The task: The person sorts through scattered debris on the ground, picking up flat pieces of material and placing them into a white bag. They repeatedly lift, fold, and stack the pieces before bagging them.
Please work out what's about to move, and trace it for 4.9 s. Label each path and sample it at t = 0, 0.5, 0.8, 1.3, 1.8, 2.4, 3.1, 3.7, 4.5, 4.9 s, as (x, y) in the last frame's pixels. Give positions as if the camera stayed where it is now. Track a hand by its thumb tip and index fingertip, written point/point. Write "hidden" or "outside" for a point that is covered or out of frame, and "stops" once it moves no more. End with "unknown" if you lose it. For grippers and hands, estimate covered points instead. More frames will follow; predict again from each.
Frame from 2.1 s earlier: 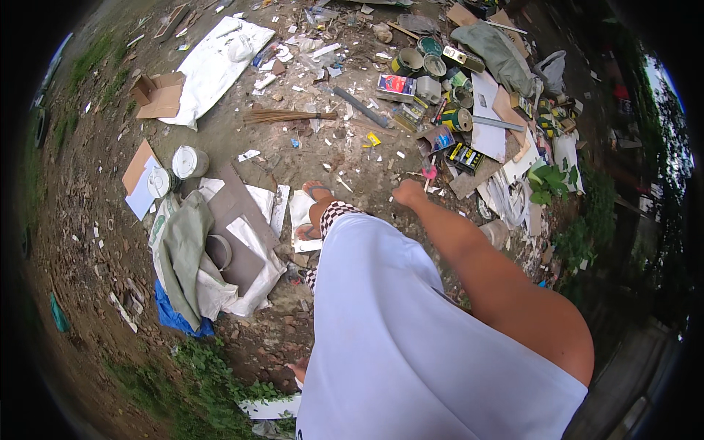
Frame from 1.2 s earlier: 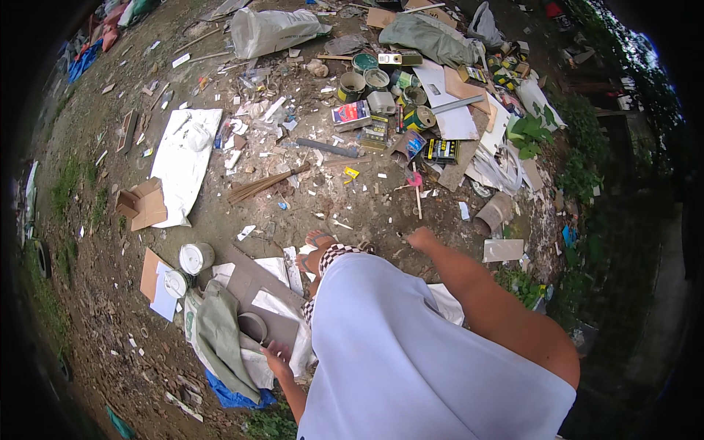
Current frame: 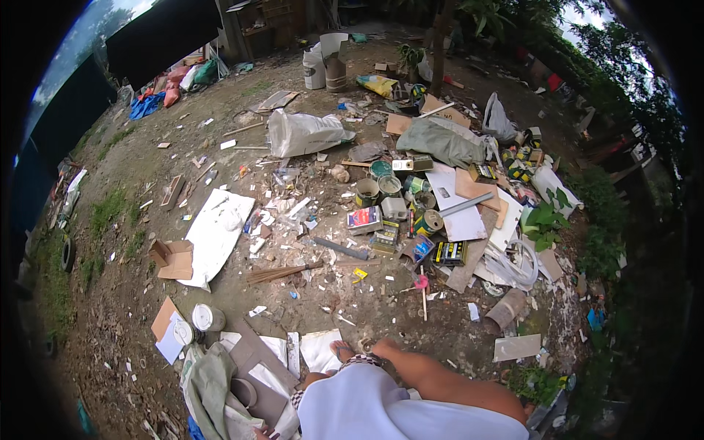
left hand: (255, 424)/(265, 424) outside/(231, 439) (198, 436)/(207, 433) (183, 427)/(194, 424) outside/(235, 437) outside outside outside outside outside
right hand: (371, 349)/(379, 348) (316, 349)/(321, 345) (296, 352)/(300, 348) (368, 322)/(373, 320) (297, 323)/(305, 322) (390, 330)/(398, 327) (336, 297)/(344, 297) (351, 303)/(358, 300) (288, 316)/(295, 311) (330, 310)/(337, 305)

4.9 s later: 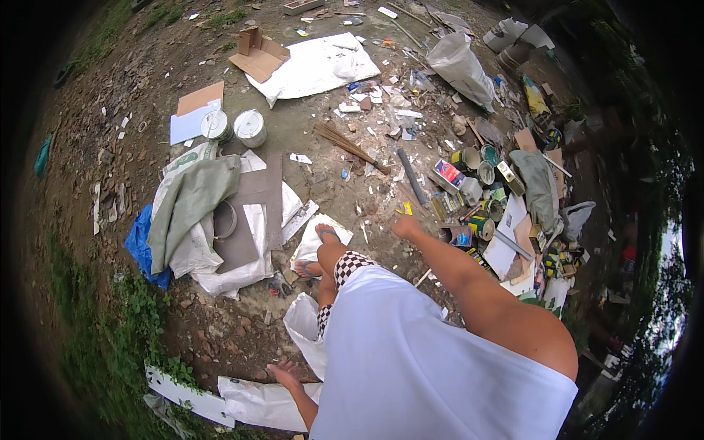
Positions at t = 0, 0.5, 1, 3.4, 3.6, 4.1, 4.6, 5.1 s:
folded white sheet: (315, 242) (315, 242) (315, 242) (320, 317) (317, 334) (327, 330) hidden hidden
white sack with black lettering: (304, 330) (304, 330) (304, 330) (308, 362) (308, 370) (316, 386) (326, 381) (319, 385)
left hand: (264, 365)/(282, 360) (268, 371)/(284, 365) (337, 355)/(350, 351) (334, 337)/(311, 339) (331, 348)/(310, 354) (324, 369)/(326, 358) (348, 402)/(349, 395) (345, 382)/(346, 376)
right hand: (390, 226)/(396, 227) (399, 231)/(404, 231) (411, 214)/(416, 223) (318, 317)/(293, 298) (322, 330)/(292, 320) (320, 335)/(320, 337) (349, 348)/(346, 346) (347, 352)/(341, 346)

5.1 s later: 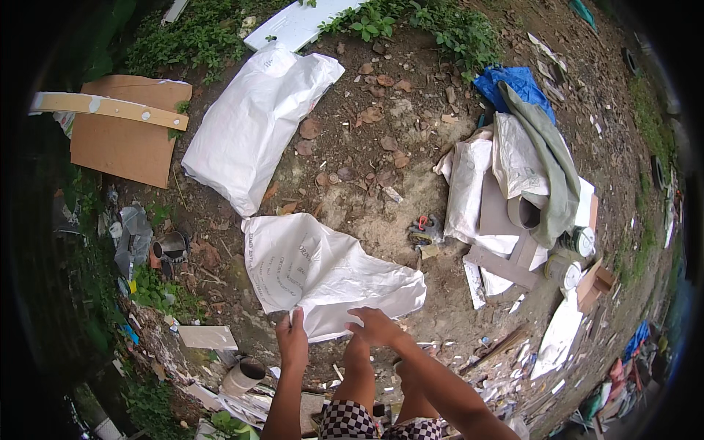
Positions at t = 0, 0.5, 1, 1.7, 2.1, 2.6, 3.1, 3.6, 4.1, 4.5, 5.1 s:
white sack with black lettering: (319, 275) (242, 322) (264, 267) (265, 75) stops
white sack with pink stripe: (256, 123) (256, 123) (256, 123) (262, 120) (257, 130) (219, 141) (223, 158) (278, 131) (287, 115) (288, 117) (281, 123)
white foam panel with holes: (303, 20) (303, 20) (303, 20) (303, 20) (303, 20) (303, 20) (303, 20) (312, 16) outside outside outside
left hand: (298, 310)/(304, 310) (190, 401)/(186, 386) (220, 299)/(230, 300) (338, 60)/(334, 61) (284, 92)/(281, 93) (210, 73)/(196, 77) (176, 116)/(166, 116) (298, 77)/(284, 90) (321, 60)/(312, 71) (347, 62)/(332, 71) (315, 20)/(307, 26)
right hand: (347, 326)/(349, 312) (301, 319)/(301, 298) (329, 194)/(328, 187) (548, 264)/(547, 271) (534, 188)/(535, 196) (257, 64)/(281, 75) (286, 46)/(289, 58) (319, 23)/(321, 30) outside outside outside

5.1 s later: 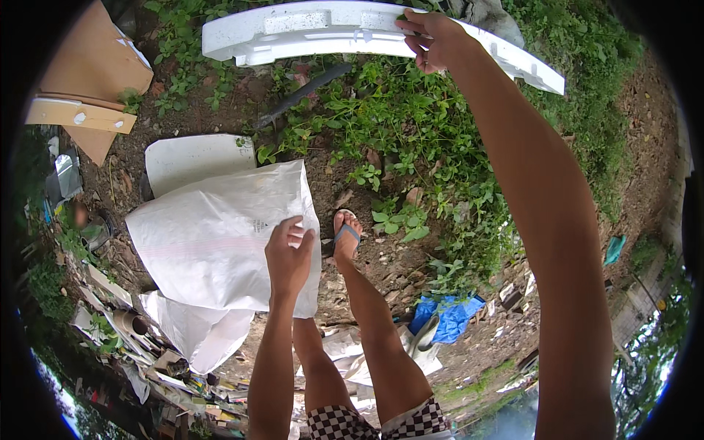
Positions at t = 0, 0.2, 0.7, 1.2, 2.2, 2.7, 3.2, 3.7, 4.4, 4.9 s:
white foam panel with holes: (380, 31) (360, 30) (296, 46) (332, 49) (209, 133) stops
black foam tube: (305, 93) (294, 116) (315, 125) (235, 313) outside outside (257, 340) (235, 322) (237, 287) (199, 340)
left hand: (312, 233)/(299, 218) (267, 134)/(257, 120) (309, 132)/(312, 118) (234, 299)/(228, 293) outside outside outside outside (381, 433)/(385, 428) (352, 409)/(356, 404)
right hand: (410, 9)/(402, 23) (393, 3)/(385, 10) (395, 12)/(386, 21) (389, 15)/(374, 19) outside outside (290, 374)/(276, 363) (244, 333)/(237, 322) (237, 306)/(237, 294) (207, 360)/(209, 358)

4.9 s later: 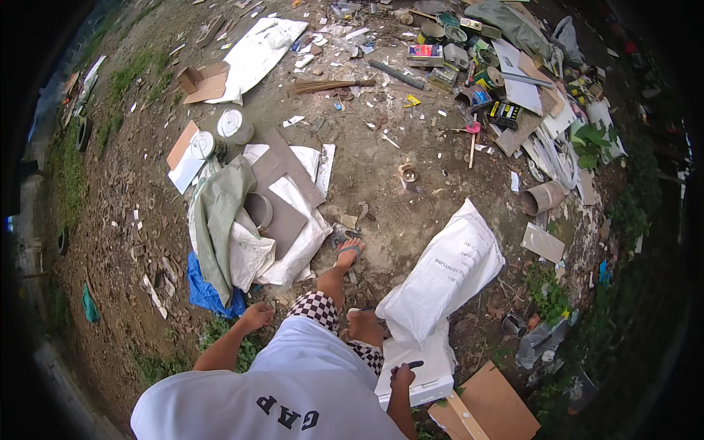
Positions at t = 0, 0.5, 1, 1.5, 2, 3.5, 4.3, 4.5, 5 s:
black foam tube: (407, 366) (331, 36) stops
green and white sacks bundle: (220, 225) (220, 225) (220, 225) (220, 225) (243, 243) (218, 335) (231, 320) stops
taped loop of white and gray sheet: (257, 210) (257, 210) (257, 210) (257, 210) (257, 210) (257, 210) (285, 227) (303, 218) (367, 192)
left hand: (272, 312)/(271, 313) (279, 301)/(279, 303) (320, 303)/(313, 310) (258, 223)/(227, 227) (292, 232)/(296, 237) (257, 318)/(253, 321) (265, 237)/(272, 237) (288, 214)/(292, 218) (357, 196)/(355, 196)
right hand: (404, 365)/(401, 367) (403, 238)/(405, 229) (479, 284)/(481, 288) (499, 288)/(502, 291) (331, 208)/(346, 193) (338, 224)/(332, 219) (280, 215)/(283, 219) (306, 203)/(307, 208) (387, 210)/(389, 205)

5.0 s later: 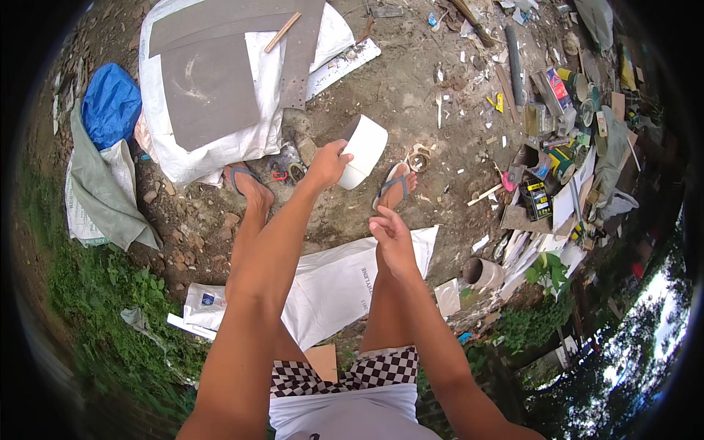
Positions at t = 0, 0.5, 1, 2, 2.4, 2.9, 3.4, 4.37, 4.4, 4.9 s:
white sack with black lettering: (336, 286) (336, 286) (336, 286) (336, 286) (336, 286) (336, 286) (336, 286) (344, 310) (345, 314) (363, 327)
taped loop of white and gray sheet: (362, 151) (353, 132) (361, 105) (361, 105) (361, 105) (361, 105) (361, 105) (293, 219) (281, 256) (323, 337)
left hand: (350, 154)/(346, 148) (355, 128)/(344, 121) (274, 124)/(251, 109) (203, 148)/(186, 128) (248, 90)/(236, 84) (280, 159)/(275, 159) (372, 343)/(373, 344) (369, 330)/(352, 333) (379, 335)/(359, 341) (404, 367)/(388, 369)
right hand: (373, 224)/(378, 210) (447, 332)/(444, 333) (411, 351)/(412, 353) (416, 343)/(417, 352) (425, 323)/(423, 331) (470, 302)/(469, 302) (413, 140)/(421, 139) (275, 219)/(251, 178) (254, 271)/(220, 229) (291, 360)/(271, 351)

